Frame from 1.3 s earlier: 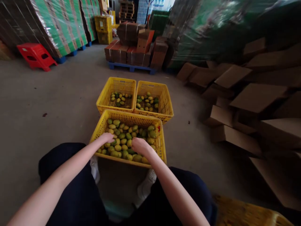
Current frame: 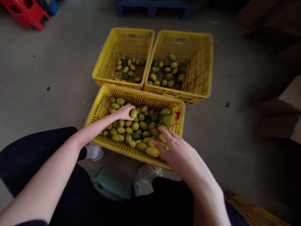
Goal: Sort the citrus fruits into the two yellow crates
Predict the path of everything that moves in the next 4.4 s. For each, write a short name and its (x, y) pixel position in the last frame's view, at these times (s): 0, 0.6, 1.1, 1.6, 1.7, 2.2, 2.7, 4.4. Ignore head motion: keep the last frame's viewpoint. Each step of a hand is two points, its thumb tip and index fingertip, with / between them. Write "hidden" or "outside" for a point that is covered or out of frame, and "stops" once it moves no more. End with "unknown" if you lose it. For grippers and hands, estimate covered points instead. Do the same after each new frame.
large yellow-green citrus: hidden (173, 134) (169, 128) (174, 125) (176, 124) (158, 122) (148, 119) (141, 124)
small green citrus: (133, 114) (135, 117) (135, 117) (133, 110) (138, 101) (121, 102) (126, 107) (124, 113)
left hand: (134, 119)/(135, 109) (131, 124)/(128, 123) (127, 117)/(130, 117) (132, 116)/(133, 109) (138, 107)/(137, 95) (125, 122)/(130, 94) (126, 123)/(131, 92) (123, 105)/(123, 105)
right hand: (154, 139)/(156, 128) (175, 122)/(175, 118) (174, 114)/(166, 116) (181, 112)/(173, 113) (183, 110)/(174, 112) (156, 124)/(166, 102) (133, 123)/(155, 102) (147, 105)/(140, 113)

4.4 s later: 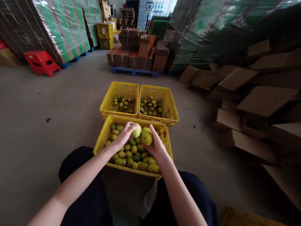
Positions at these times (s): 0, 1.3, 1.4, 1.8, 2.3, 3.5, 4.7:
large yellow-green citrus: (147, 137) (148, 138) (148, 138) (149, 138) (133, 139) (125, 129) (128, 130)
small green citrus: (136, 131) (126, 130) (128, 131) (127, 132) (140, 131) (146, 135) (148, 137)
left hand: (136, 125)/(135, 125) (125, 123)/(130, 126) (127, 125)/(132, 126) (128, 128)/(135, 124) (133, 132)/(138, 128) (119, 122)/(123, 121) (125, 122)/(134, 124)
right hand: (148, 125)/(144, 130) (150, 127)/(147, 131) (150, 127)/(146, 130) (151, 128)/(146, 129) (133, 136)/(134, 127) (149, 128)/(145, 128) (149, 127)/(146, 131)

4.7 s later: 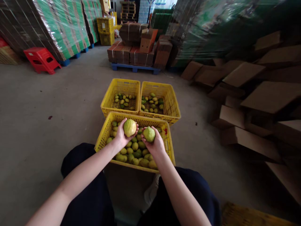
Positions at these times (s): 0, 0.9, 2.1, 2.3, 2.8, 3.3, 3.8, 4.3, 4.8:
large yellow-green citrus: (130, 127) (131, 128) (131, 125) (134, 125) (135, 126) (136, 126) (136, 127) (139, 125) (139, 127)
small green citrus: (149, 134) (146, 133) (148, 131) (148, 131) (146, 131) (148, 129) (148, 128) (155, 124) (155, 126)
left hand: (127, 119)/(135, 120) (129, 118)/(135, 119) (128, 119)/(135, 120) (133, 119)/(138, 121) (139, 123)/(137, 123) (137, 119)/(137, 125) (136, 124)/(138, 122) (143, 133)/(139, 116) (143, 138)/(138, 120)
right hand: (151, 124)/(147, 127) (149, 124)/(146, 126) (151, 123)/(149, 125) (148, 125)/(148, 126) (150, 126)/(145, 125) (152, 122)/(146, 127) (149, 124)/(147, 125) (154, 128)/(162, 118) (150, 133)/(159, 122)

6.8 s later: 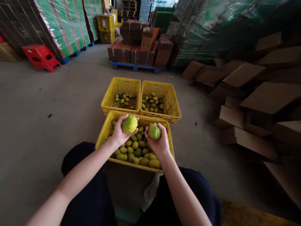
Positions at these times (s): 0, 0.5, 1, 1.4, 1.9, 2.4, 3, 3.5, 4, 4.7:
large yellow-green citrus: (129, 124) (130, 125) (132, 128) (129, 126) (130, 124) (129, 127) (139, 130) (143, 132) stops
small green citrus: (154, 132) (151, 132) (150, 135) (150, 133) (151, 131) (147, 131) (132, 137) (131, 127) stops
left hand: (127, 115)/(135, 116) (128, 114)/(135, 116) (126, 117)/(135, 119) (127, 119)/(135, 120) (128, 117)/(138, 117) (128, 118)/(133, 118) (133, 122)/(141, 123) (128, 117)/(136, 121) (128, 118)/(138, 125) (132, 118)/(134, 119)
right hand: (158, 122)/(153, 125) (155, 122)/(149, 125) (156, 122)/(149, 128) (152, 123)/(148, 127) (157, 123)/(150, 122) (147, 126)/(146, 121) (126, 142)/(132, 127) (138, 135)/(145, 122) (138, 135)/(143, 123) (138, 132)/(142, 126)

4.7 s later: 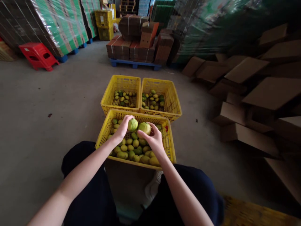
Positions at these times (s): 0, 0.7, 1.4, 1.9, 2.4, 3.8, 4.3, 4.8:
large yellow-green citrus: (144, 129) (145, 135) (154, 124) (154, 123) (152, 124) (149, 124) (149, 126) (153, 130)
small green citrus: (133, 125) (134, 130) (140, 121) (140, 119) (140, 119) (136, 118) (136, 124) (136, 124)
left hand: (132, 116)/(134, 118) (137, 121)/(136, 130) (145, 129)/(140, 116) (139, 120)/(138, 113) (139, 119)/(140, 115) (136, 117)/(138, 113) (136, 116)/(140, 126) (136, 118)/(140, 118)
right hand: (139, 131)/(143, 124) (145, 127)/(139, 132) (149, 127)/(159, 117) (155, 126)/(159, 118) (152, 125)/(154, 120) (149, 131)/(149, 120) (153, 127)/(149, 123) (158, 122)/(152, 123)

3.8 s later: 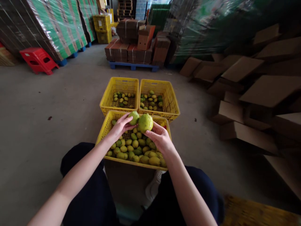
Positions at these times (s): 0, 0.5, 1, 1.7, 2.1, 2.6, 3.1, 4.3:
large yellow-green citrus: (146, 123) (146, 125) (150, 129) (151, 130) (151, 128) (163, 127) (169, 133) (140, 151)
small green citrus: (134, 118) (133, 124) (133, 124) (129, 127) (135, 125) (121, 116) (135, 146) hidden
left hand: (133, 117)/(135, 113) (133, 116)/(137, 125) (133, 118)/(137, 118) (128, 119)/(131, 116) (135, 117)/(140, 109) (120, 110)/(124, 108) (137, 132)/(138, 132) (125, 135)/(124, 130)
right hand: (146, 131)/(146, 119) (149, 126)/(146, 123) (154, 121)/(149, 123) (154, 122)/(150, 119) (158, 119)/(155, 118) (169, 121)/(164, 115) (174, 127)/(170, 121) (141, 141)/(141, 140)

